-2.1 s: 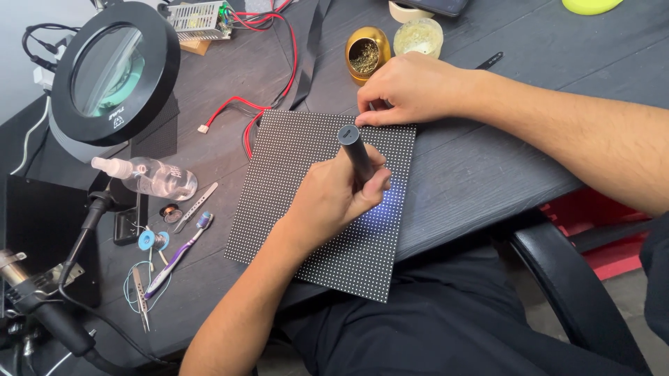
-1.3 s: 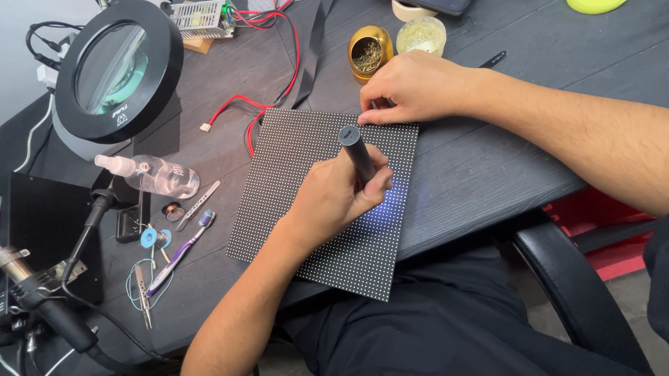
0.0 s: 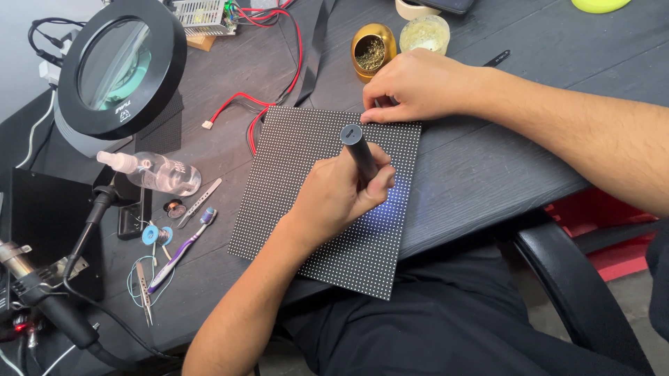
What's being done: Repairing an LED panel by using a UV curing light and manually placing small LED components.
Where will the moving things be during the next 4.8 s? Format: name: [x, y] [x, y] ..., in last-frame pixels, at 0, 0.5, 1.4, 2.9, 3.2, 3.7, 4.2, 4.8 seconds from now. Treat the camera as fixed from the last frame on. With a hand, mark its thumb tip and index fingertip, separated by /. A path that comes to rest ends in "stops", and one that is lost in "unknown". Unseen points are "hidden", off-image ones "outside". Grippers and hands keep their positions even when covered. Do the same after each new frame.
black pen-shaped tool with light: [361, 157] [361, 160] [328, 151] [337, 151] stops
left hand: [388, 175]/[380, 162] [388, 175]/[382, 168] [361, 165]/[354, 159] [364, 170]/[358, 165] stops

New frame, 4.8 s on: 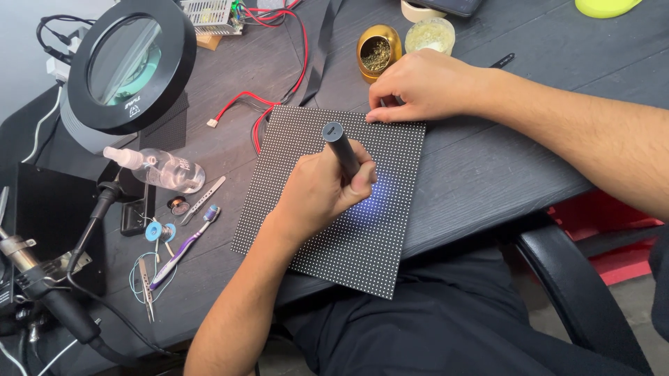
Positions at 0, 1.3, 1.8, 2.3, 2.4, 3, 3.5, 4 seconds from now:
black pen-shaped tool with light: [344, 154] [400, 56] [407, 61] [402, 57] [404, 58] [412, 67] [428, 70] [427, 70]
left hand: [370, 173]/[363, 165] [426, 81]/[412, 60] [428, 79]/[422, 65] [427, 75]/[420, 58] [428, 75]/[421, 59] [436, 86]/[427, 70] [447, 99]/[443, 75] [447, 98]/[439, 76]
right hand: [371, 121]/[382, 114] [408, 99]/[410, 91] [407, 96]/[410, 91] [418, 96]/[420, 96] [418, 95]/[422, 96] [405, 99]/[416, 94] stops

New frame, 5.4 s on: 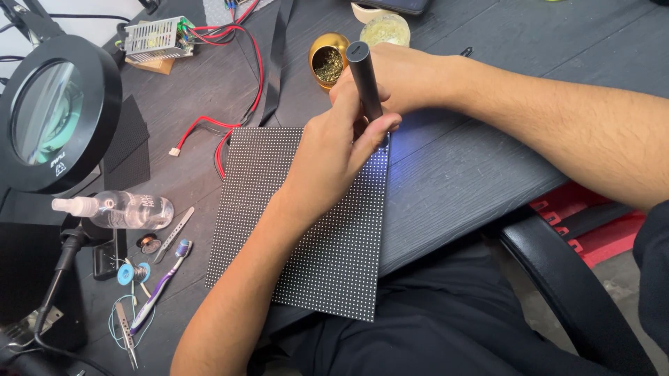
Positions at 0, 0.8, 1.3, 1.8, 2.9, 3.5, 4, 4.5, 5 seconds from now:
black pen-shaped tool with light: [369, 94] [363, 90] [324, 81] [330, 85] [336, 89] stops
left hand: [394, 121]/[382, 95] [389, 117]/[379, 91] [353, 101]/[337, 94] [358, 106]/[342, 103] [361, 112]/[344, 90] stops

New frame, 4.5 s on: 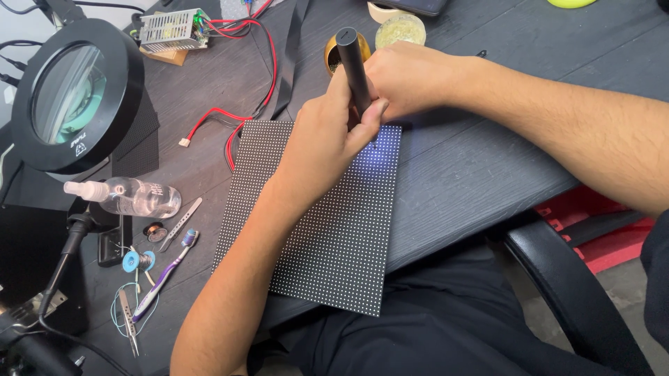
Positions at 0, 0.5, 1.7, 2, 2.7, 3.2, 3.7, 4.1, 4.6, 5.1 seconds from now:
black pen-shaped tool with light: [359, 85] [360, 86] [293, 63] [275, 63] [231, 95] [313, 125] [321, 130] [320, 130] [320, 131] [320, 141]
left hand: [381, 110]/[364, 78] [383, 110]/[366, 81] [301, 81]/[279, 76] [274, 95]/[251, 87] [238, 121]/[214, 116] [334, 156]/[318, 129] [342, 158]/[323, 146] [341, 159]/[325, 143] [343, 160]/[324, 148] [340, 172]/[327, 156]
right hand: [375, 109]/[384, 104] [373, 109]/[382, 104] [344, 92]/[361, 84] [347, 64]/[365, 63] [348, 71]/[365, 72] [347, 105]/[358, 99] [355, 110]/[355, 110] [356, 115]/[356, 113] [357, 117]/[357, 114] [358, 117]/[370, 109]

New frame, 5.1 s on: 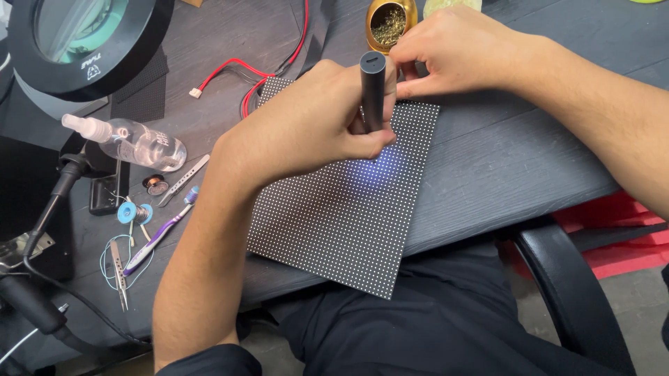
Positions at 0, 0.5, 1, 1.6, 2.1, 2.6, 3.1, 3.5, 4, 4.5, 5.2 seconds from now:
black pen-shaped tool with light: [373, 103] [374, 100] [375, 100] [377, 102] [378, 103] [379, 106] [380, 106] [381, 99] [403, 109] [404, 110] [409, 106]
left hand: [387, 142]/[380, 121] [388, 141]/[382, 120] [389, 142]/[384, 119] [390, 141]/[386, 121] [391, 143]/[387, 121] [391, 142]/[387, 123] [392, 142]/[389, 123] [411, 144]/[384, 123] [423, 149]/[407, 132] [424, 150]/[409, 133] [421, 145]/[410, 124]
right hand: [400, 89]/[415, 81] [399, 88]/[419, 82] [394, 101]/[415, 84] [394, 106]/[406, 88] [398, 103]/[403, 92] [403, 96]/[410, 90] [397, 101]/[409, 92] [401, 99]/[405, 91] [408, 89]/[419, 81] [409, 91]/[418, 82] [409, 90]/[412, 82]

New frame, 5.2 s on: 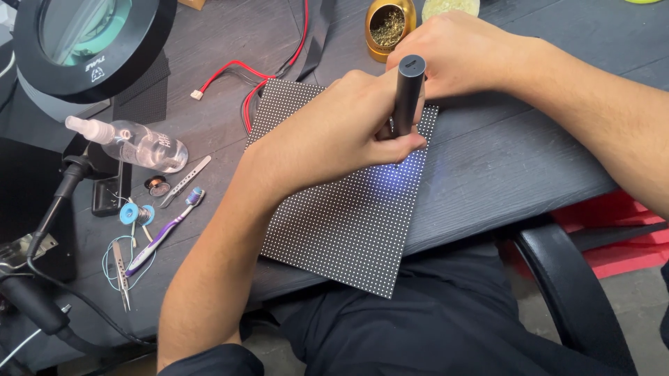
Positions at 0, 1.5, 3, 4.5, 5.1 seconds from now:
left hand: [418, 145]/[406, 124] [422, 148]/[420, 133] stops

